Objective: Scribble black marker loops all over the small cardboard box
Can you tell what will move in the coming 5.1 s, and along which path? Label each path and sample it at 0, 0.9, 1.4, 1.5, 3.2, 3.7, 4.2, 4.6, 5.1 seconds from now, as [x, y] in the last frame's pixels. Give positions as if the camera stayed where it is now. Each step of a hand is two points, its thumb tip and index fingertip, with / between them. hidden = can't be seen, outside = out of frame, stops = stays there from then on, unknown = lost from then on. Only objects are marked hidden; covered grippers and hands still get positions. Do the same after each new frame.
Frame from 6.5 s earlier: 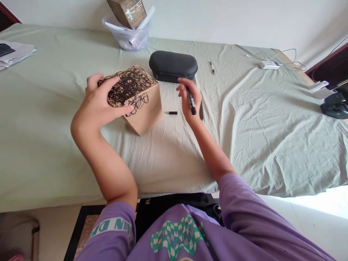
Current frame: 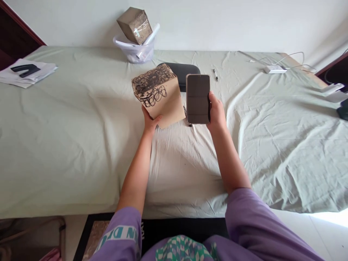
scribbled cardboard box: [159, 96] [162, 85] [173, 99] [171, 96] [143, 60] [159, 49] [182, 98] [202, 93] [197, 96]
black smartphone: [198, 99] [202, 124] stops
left hand: [164, 115]/[147, 98] [162, 119]/[162, 101] [131, 118]/[109, 61] [122, 111]/[97, 57] [144, 119]/[121, 68] unknown
right hand: [210, 90]/[201, 100] [190, 128]/[196, 87] [211, 144]/[226, 64] [208, 145]/[228, 62] [182, 128]/[232, 62] [184, 123]/[199, 78] [195, 132]/[228, 63] [207, 134]/[251, 62] [203, 138]/[248, 68]

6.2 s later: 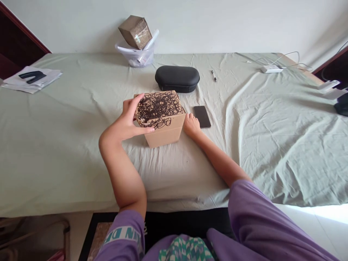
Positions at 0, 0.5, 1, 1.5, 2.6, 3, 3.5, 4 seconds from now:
scribbled cardboard box: [160, 118] [172, 119] [181, 117] [185, 119] [183, 118] [183, 119] [184, 117] [167, 111]
black marker: hidden [200, 97] [258, 58] [212, 78] [193, 88] [196, 86] [208, 76] [194, 124]
left hand: [154, 132]/[144, 94] [161, 136]/[153, 95] [173, 131]/[159, 92] [178, 143]/[170, 122] [177, 143]/[168, 119] [177, 143]/[168, 122] [176, 142]/[167, 120] [165, 135]/[157, 117]
right hand: [186, 120]/[185, 119] [200, 102]/[198, 99] [234, 80]/[221, 83] [183, 77]/[182, 84] [177, 92]/[179, 93] [178, 91]/[184, 94] [194, 69]/[194, 68] [189, 123]/[189, 117]

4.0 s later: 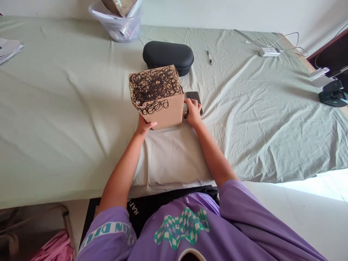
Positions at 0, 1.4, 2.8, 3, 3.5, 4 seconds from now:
black marker: [187, 111] [206, 109] [203, 136] [202, 137] [202, 136] [204, 132]
black marker cap: hidden [184, 110] [181, 126] [183, 126] [183, 126] [186, 127]
left hand: [156, 123]/[148, 103] [157, 122]/[140, 101] [178, 125]/[185, 120] [179, 126]/[186, 120] [180, 126]/[184, 120] [183, 130]/[185, 124]
right hand: [182, 111]/[182, 103] [194, 100]/[196, 98] [195, 128]/[194, 128] [192, 129]/[189, 128] [192, 128]/[189, 128] [193, 125]/[190, 127]

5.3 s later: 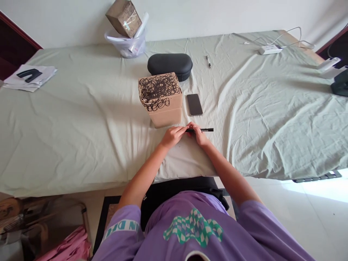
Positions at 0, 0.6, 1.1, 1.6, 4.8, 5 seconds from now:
scribbled cardboard box: [161, 99] [162, 100] [167, 101] [169, 99] [173, 99] [175, 99]
black marker: [201, 130] [186, 126] stops
black smartphone: [194, 104] [193, 102] [193, 105] [203, 100] [208, 120] [207, 117]
left hand: [185, 131]/[188, 128] [162, 125]/[141, 105] [166, 125]/[153, 109] [168, 125]/[150, 104] [170, 127]/[154, 104] [170, 127]/[155, 104]
right hand: [192, 124]/[188, 131] [191, 116]/[188, 103] [189, 114]/[202, 99] [210, 98]/[203, 104] [215, 111]/[215, 118] [211, 112]/[209, 114]

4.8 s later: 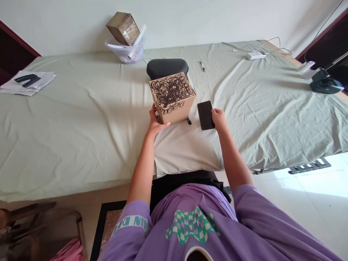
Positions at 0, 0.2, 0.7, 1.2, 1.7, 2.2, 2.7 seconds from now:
black marker: [189, 120] [189, 120] [189, 115] [195, 106] [195, 106] hidden hidden
left hand: [170, 126]/[154, 104] [170, 126]/[155, 104] [169, 124]/[154, 104] [170, 125]/[155, 105] [171, 124]/[158, 106] [170, 125]/[154, 103] [172, 123]/[170, 112]
right hand: [211, 109]/[212, 115] [208, 110]/[206, 113] [187, 118]/[189, 115] [195, 110]/[195, 109] [194, 110]/[194, 109] [192, 115]/[192, 115] [182, 121]/[182, 104]

